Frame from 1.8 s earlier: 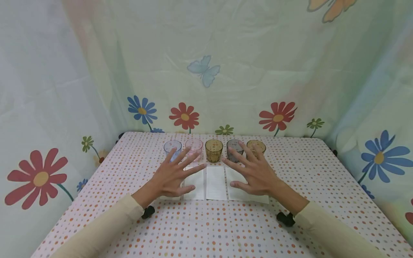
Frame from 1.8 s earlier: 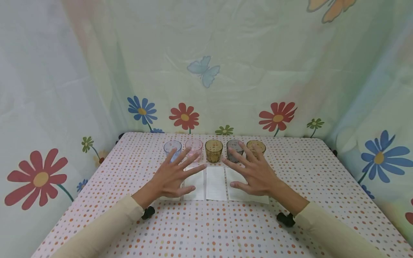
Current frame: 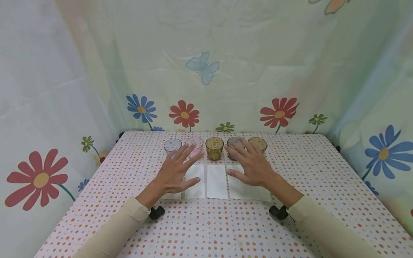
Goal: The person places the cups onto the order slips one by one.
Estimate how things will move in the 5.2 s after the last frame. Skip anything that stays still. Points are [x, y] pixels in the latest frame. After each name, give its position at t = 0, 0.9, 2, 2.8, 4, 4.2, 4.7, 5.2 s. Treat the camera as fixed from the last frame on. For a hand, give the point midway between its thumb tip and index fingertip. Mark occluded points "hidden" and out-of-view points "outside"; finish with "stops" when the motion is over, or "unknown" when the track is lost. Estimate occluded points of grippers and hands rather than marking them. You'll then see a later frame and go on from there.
left hand: [209, 165] [206, 161] [191, 153] [178, 147] [171, 146] stops
right hand: [235, 159] [227, 154] [204, 146] [192, 146] [179, 145] stops

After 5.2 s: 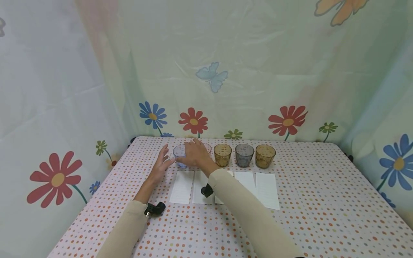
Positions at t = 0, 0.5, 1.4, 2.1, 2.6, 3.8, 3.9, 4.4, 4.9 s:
blue translucent cup: [181, 155] [180, 154] [175, 153] [177, 162] [179, 167] [180, 176] stops
left hand: [179, 151] [178, 151] [176, 153] [178, 159] [179, 162] [182, 166] [183, 166] [185, 168] [187, 171]
right hand: [190, 151] [189, 150] [183, 150] [185, 158] [187, 164] [188, 173] [188, 173] [192, 173] [198, 166]

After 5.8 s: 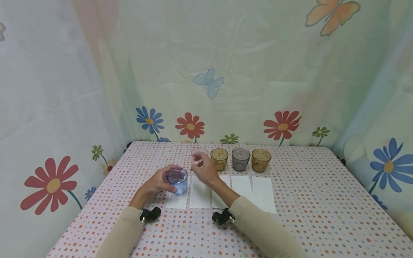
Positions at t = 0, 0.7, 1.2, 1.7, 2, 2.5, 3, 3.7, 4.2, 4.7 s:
right hand: [202, 161] [210, 155] [209, 155] [208, 155] [207, 154] [208, 152] [209, 153] [208, 153] stops

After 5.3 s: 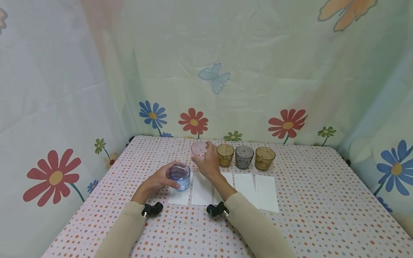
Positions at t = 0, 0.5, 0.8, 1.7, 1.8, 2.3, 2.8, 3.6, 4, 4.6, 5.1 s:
pink translucent cup: [200, 151] [201, 152] [202, 153] [204, 156] [204, 156] [204, 159] [202, 161] [201, 164] [201, 167] [199, 170] [201, 173]
right hand: [208, 149] [209, 150] [210, 151] [212, 153] [212, 153] [212, 155] [211, 157] [210, 161] [209, 164] [207, 168] [210, 171]

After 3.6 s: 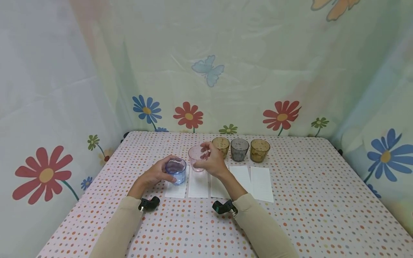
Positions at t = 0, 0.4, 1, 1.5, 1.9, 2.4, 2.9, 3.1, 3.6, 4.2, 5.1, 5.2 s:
pink translucent cup: [197, 158] [197, 161] [195, 164] [197, 167] [198, 170] stops
right hand: [206, 155] [205, 158] [203, 162] [206, 165] [207, 166] [207, 168] [206, 168] [207, 165] [214, 157] [222, 147] [231, 138] [231, 138]

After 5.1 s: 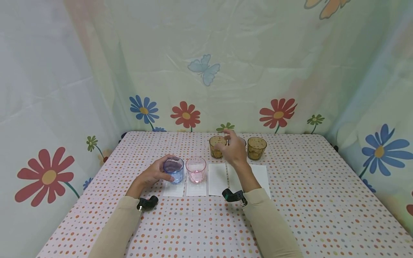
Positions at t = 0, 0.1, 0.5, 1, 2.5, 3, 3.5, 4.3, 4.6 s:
right hand: [228, 137] [228, 136] [226, 136] [224, 138] [224, 139] [225, 139] [226, 139] [224, 142] [223, 143]

